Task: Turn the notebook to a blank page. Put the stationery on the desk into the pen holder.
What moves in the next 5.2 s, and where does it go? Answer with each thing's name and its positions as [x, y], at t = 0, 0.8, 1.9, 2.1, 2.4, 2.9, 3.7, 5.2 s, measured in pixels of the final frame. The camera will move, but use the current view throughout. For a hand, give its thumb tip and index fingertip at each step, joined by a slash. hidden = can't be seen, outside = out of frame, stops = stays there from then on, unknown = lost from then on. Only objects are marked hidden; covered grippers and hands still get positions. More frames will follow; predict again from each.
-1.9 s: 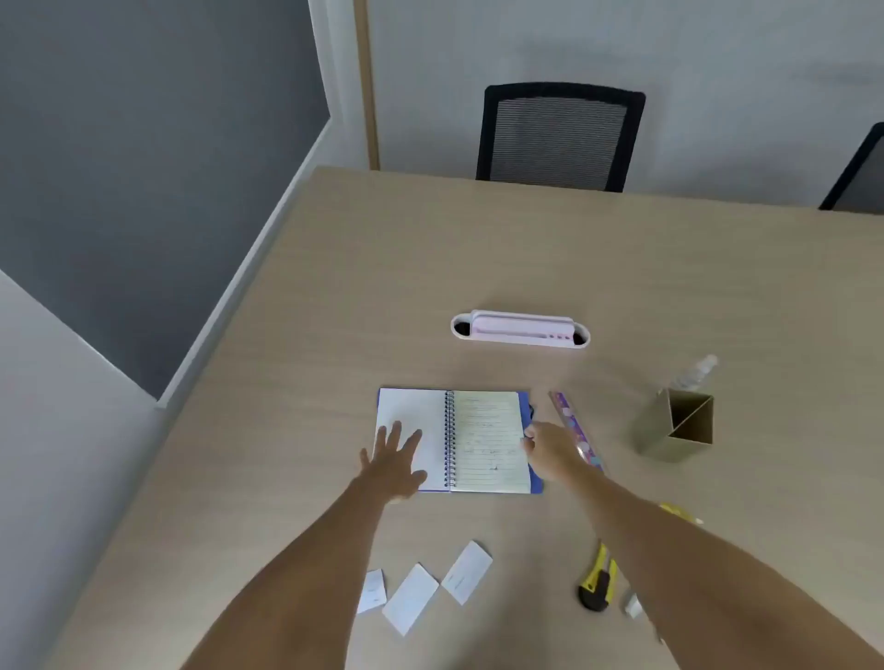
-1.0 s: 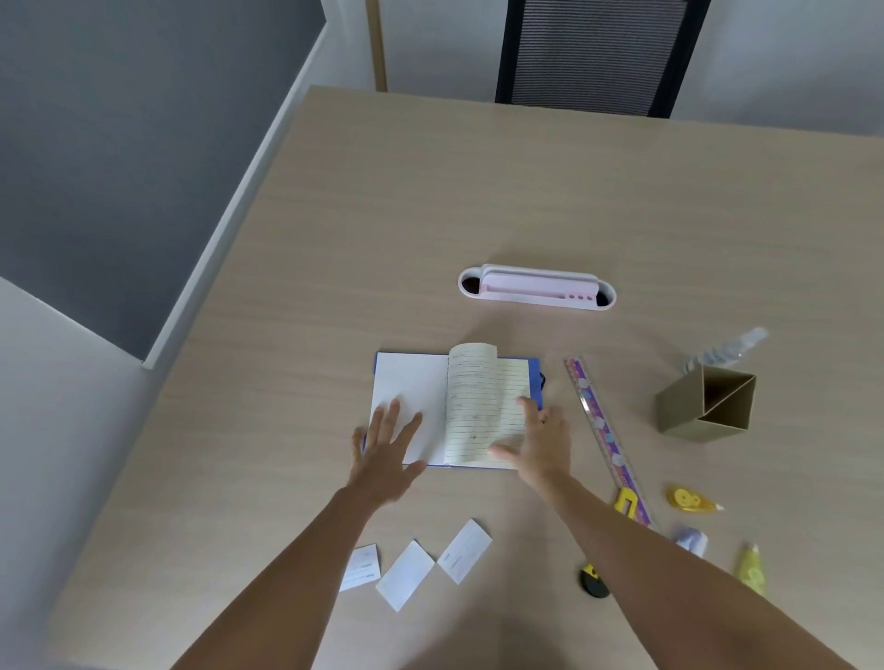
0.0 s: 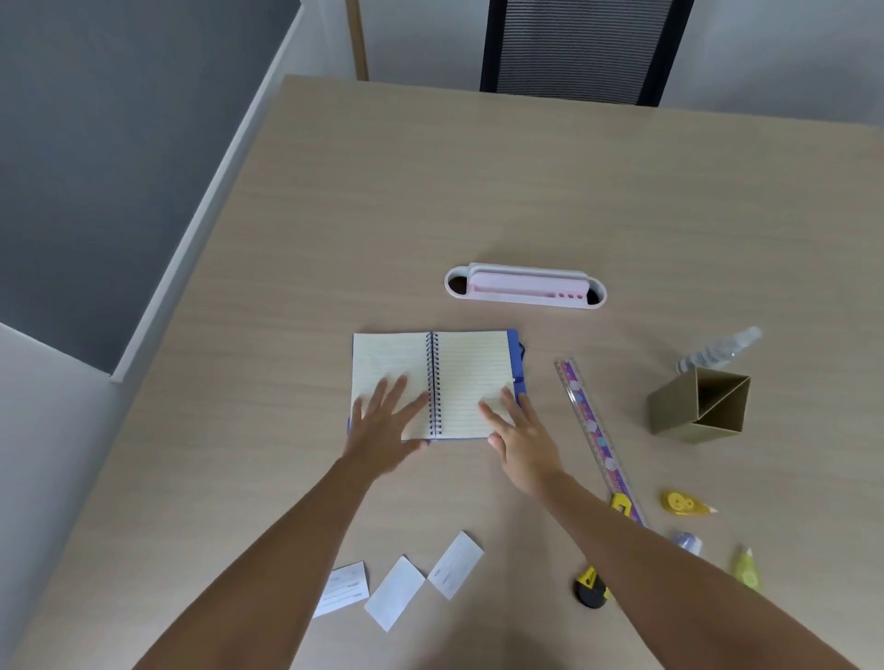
blue spiral notebook: [435, 385] [431, 347] stops
yellow utility knife: [606, 547] [606, 547] [606, 547] [608, 551] [613, 502] [651, 364] [653, 371] [653, 371]
orange correction tape: [685, 504] [685, 504] [685, 504] [682, 505] [713, 486] [670, 398] [682, 405] hidden
yellow-green correction tape: [746, 571] [746, 571] [746, 571] [746, 571] [746, 571] [746, 571] [761, 577] [680, 384]
white marker with blue cap: [682, 543] [682, 543] [682, 543] [682, 543] [682, 543] [682, 543] [682, 543] [616, 474]
left hand: [429, 441]/[424, 392] [450, 400]/[437, 350] [652, 422]/[625, 415] [652, 570]/[606, 521] [602, 518]/[612, 509] [635, 354]/[633, 361] [683, 556]/[664, 509] [621, 448]/[600, 398]
right hand: [494, 432]/[482, 400] [541, 390]/[540, 357] [705, 440]/[692, 420] [688, 519]/[674, 489] [701, 502]/[709, 485] [665, 402]/[660, 388] [751, 559]/[762, 554] [689, 381]/[675, 372]

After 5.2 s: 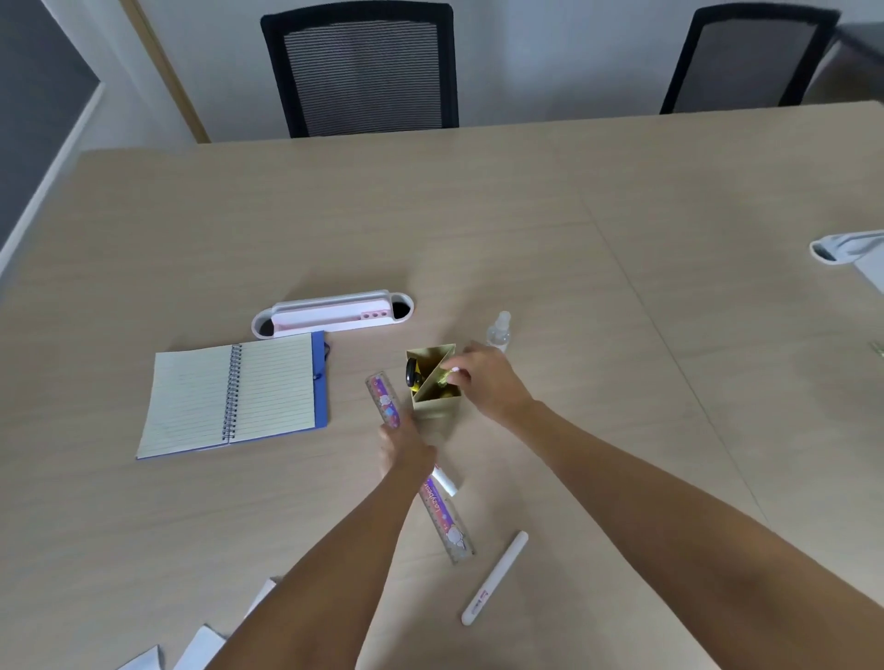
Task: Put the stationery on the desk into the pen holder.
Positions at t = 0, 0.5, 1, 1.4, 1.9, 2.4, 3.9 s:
white marker with blue cap: [437, 474] [340, 322] [418, 360] [422, 368] [422, 368] [422, 368] hidden
slim white pen: [495, 577] [495, 580] [486, 497] [452, 366] [450, 378] [379, 308] [379, 308]
purple patterned ruler: [421, 471] [421, 471] [421, 471] [421, 470] [427, 474] [412, 469] [334, 236]
olive pen holder: [434, 383] [434, 383] [434, 383] [434, 383] [434, 383] [434, 383] [416, 373]
left hand: [430, 448]/[407, 405] [326, 315]/[307, 298] [410, 323]/[410, 327] [403, 431]/[374, 372] [405, 437]/[365, 378] [380, 418]/[357, 384] [386, 402]/[387, 361]
right hand: [454, 372]/[444, 366] [505, 492]/[521, 470] [509, 467]/[515, 474] [462, 346]/[465, 352] [450, 387]/[457, 360] [469, 566]/[472, 508] [424, 398]/[426, 345]

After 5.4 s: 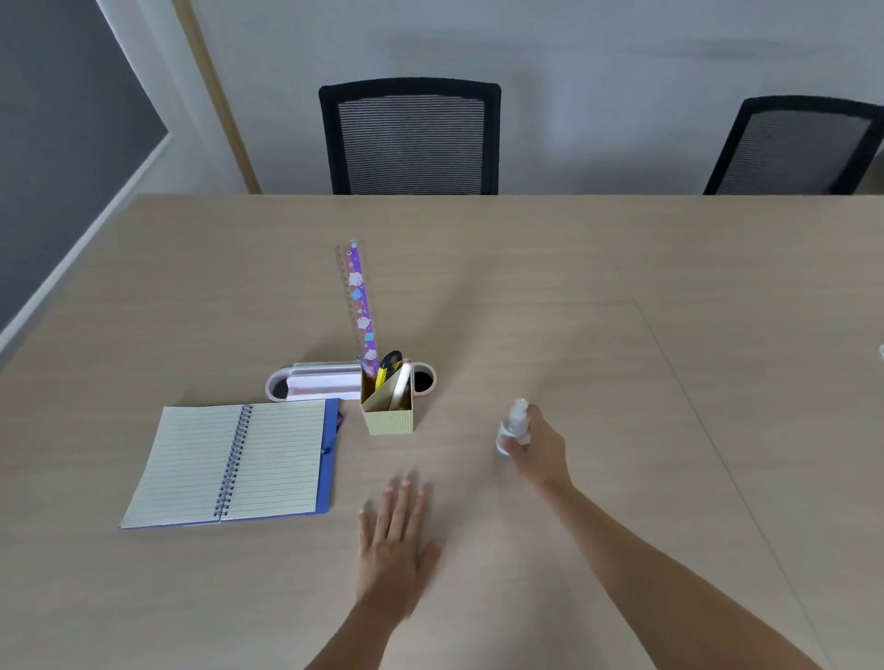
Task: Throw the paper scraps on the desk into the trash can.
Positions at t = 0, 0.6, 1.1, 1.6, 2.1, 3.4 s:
small clear spray bottle: [512, 428] [451, 375] [447, 379] [447, 379] [447, 379] hidden
left hand: [433, 542]/[419, 493] [433, 538]/[420, 488] [216, 626]/[223, 622] outside outside outside
right hand: [505, 440]/[516, 421] [446, 397]/[466, 372] [406, 565]/[403, 577] outside outside outside

